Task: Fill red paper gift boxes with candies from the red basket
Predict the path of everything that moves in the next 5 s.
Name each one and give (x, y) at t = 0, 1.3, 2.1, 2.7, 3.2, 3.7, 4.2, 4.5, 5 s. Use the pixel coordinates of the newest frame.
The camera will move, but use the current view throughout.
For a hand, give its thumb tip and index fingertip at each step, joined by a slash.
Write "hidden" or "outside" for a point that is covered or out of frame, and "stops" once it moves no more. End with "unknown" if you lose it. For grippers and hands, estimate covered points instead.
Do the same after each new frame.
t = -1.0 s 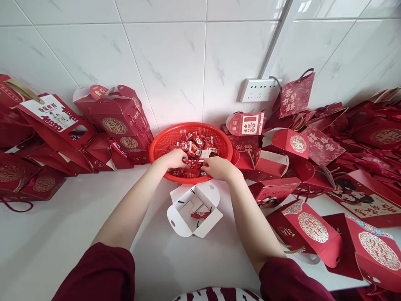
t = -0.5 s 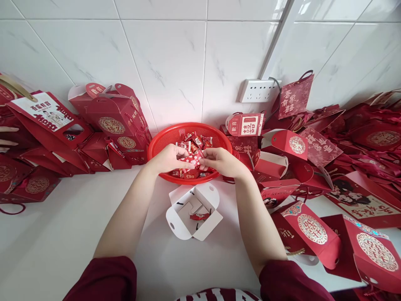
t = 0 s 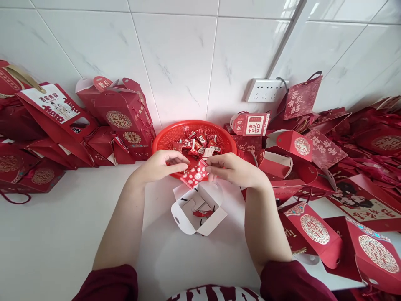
red gift box with cord handle: (199, 210) (199, 210) (199, 210) (199, 210) (199, 210) (199, 210) (215, 230) (214, 225) (207, 229)
red polka-dot candy packet: (195, 173) (193, 215) (193, 215) (193, 215) (193, 215) (193, 215) hidden hidden hidden
small wrapped candy: hidden hidden (188, 143) (187, 144) (210, 214) (210, 214) hidden hidden hidden
left hand: (187, 166)/(188, 164) (193, 159)/(191, 156) (187, 150)/(189, 147) (185, 144)/(187, 145) (182, 143)/(185, 143) (172, 190)/(176, 189) (207, 265)/(208, 218) (203, 230)/(208, 218) (202, 252)/(213, 229)
right hand: (206, 171)/(210, 179) (201, 165)/(203, 169) (193, 164)/(189, 158) (194, 155)/(192, 154) (217, 183)/(211, 183) (237, 211)/(220, 198) (217, 208)/(213, 193) (228, 212)/(218, 213) (211, 218)/(209, 216)

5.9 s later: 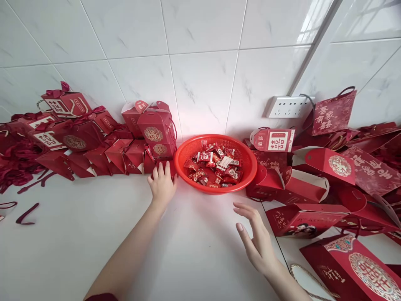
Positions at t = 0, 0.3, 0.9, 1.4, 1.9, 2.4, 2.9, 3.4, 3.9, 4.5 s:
red gift box with gold emblem: (264, 181) (264, 181) (264, 181) (266, 178) (281, 171) (230, 240) (221, 222) (220, 228) (224, 239) (216, 233)
left hand: (175, 174)/(168, 162) (170, 170)/(167, 161) (187, 168)/(180, 152) (213, 218)/(216, 197) (205, 208)/(208, 189) (208, 195)/(213, 191) (203, 209)/(200, 214) (206, 218)/(195, 226) (209, 229)/(215, 226) (205, 212)/(207, 216)
right hand: (239, 224)/(234, 211) (235, 224)/(229, 214) (303, 199)/(291, 193) (271, 169)/(274, 168) (303, 152)/(301, 145) (254, 222)/(247, 228) (245, 216)/(249, 224) (236, 223)/(250, 235) (238, 229)/(254, 240) (244, 245)/(232, 250)

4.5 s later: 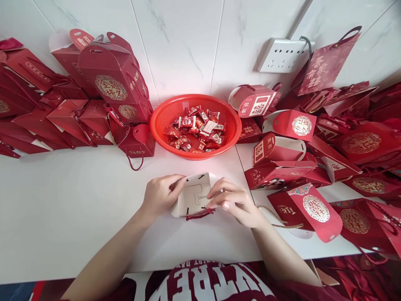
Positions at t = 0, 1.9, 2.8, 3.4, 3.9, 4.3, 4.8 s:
red gift box with gold emblem: (195, 196) (195, 188) stops
plain red candy packet: hidden hidden hidden hidden (187, 126) (193, 183) (194, 190)
left hand: (184, 180)/(186, 183) (183, 177)/(187, 163) stops

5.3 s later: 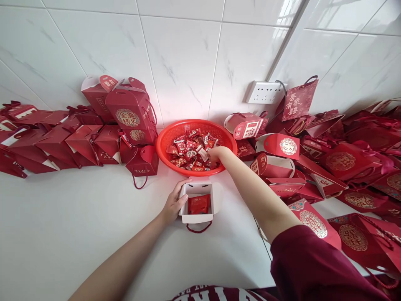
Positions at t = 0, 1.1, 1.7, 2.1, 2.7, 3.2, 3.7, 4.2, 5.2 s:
red gift box with gold emblem: (197, 203) (197, 204) (198, 203) (198, 203) (198, 204) (202, 203) (205, 209) (206, 221) (204, 206)
small red and white candy: hidden hidden (197, 160) (197, 159) (192, 196) (197, 205) stops
left hand: (187, 195)/(191, 181) (187, 194)/(191, 181) (187, 195)/(191, 182) (188, 195)/(191, 182) (188, 195)/(191, 181) (186, 201)/(188, 183) (186, 204)/(186, 183) (192, 216)/(198, 210) (190, 206)/(195, 190)
right hand: (209, 164)/(210, 161) (200, 170)/(195, 173) (198, 167)/(191, 161) (197, 165)/(193, 157) (201, 189)/(191, 185) (229, 195)/(221, 180) (217, 227)/(219, 180) (223, 233)/(217, 242) (222, 195)/(226, 199)

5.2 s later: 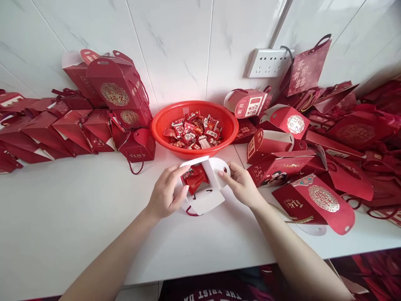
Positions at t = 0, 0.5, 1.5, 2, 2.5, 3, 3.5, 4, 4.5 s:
red gift box with gold emblem: (200, 185) (199, 184) (200, 187) (199, 186) (197, 185) (193, 184) (91, 104) (123, 116) (123, 116)
left hand: (185, 186)/(189, 166) (184, 186)/(173, 160) (193, 210)/(185, 171) (197, 191)/(189, 161) (198, 202)/(200, 174) (186, 194)/(193, 172) (114, 119)/(95, 104) (140, 128)/(103, 110) (198, 191)/(205, 173)
right hand: (219, 172)/(224, 177) (219, 173)/(221, 176) (212, 180)/(211, 161) (206, 189)/(198, 172) (207, 187)/(203, 177) (212, 181)/(205, 175) (209, 183)/(204, 179) (210, 181)/(204, 176) (254, 149)/(246, 145)

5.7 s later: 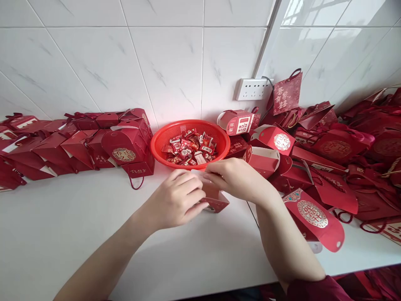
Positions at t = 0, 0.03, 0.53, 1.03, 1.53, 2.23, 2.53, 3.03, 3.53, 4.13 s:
red gift box with cartoon couple: (212, 195) (211, 193) (208, 190) (201, 198) (185, 201) (186, 186) (186, 185) (191, 185) (197, 191) (192, 200)
pinkish red wrapped candy: hidden hidden hidden hidden hidden hidden hidden (191, 140) (193, 169) (194, 195)
left hand: (205, 202)/(205, 198) (206, 206)/(203, 203) (202, 220)/(212, 207) (174, 194)/(185, 196) (183, 189)/(180, 198) (185, 186)/(191, 194) (185, 185)/(190, 194) (195, 182)/(191, 194) (194, 195)/(203, 202) (177, 231)/(196, 213)
right hand: (206, 172)/(219, 183) (206, 172)/(219, 183) (199, 177)/(209, 184) (210, 174)/(203, 171) (216, 146)/(214, 149) (172, 151)/(171, 147) (180, 156)/(172, 148) (197, 142)/(195, 143) (202, 170)/(204, 172) (200, 196)/(193, 192)

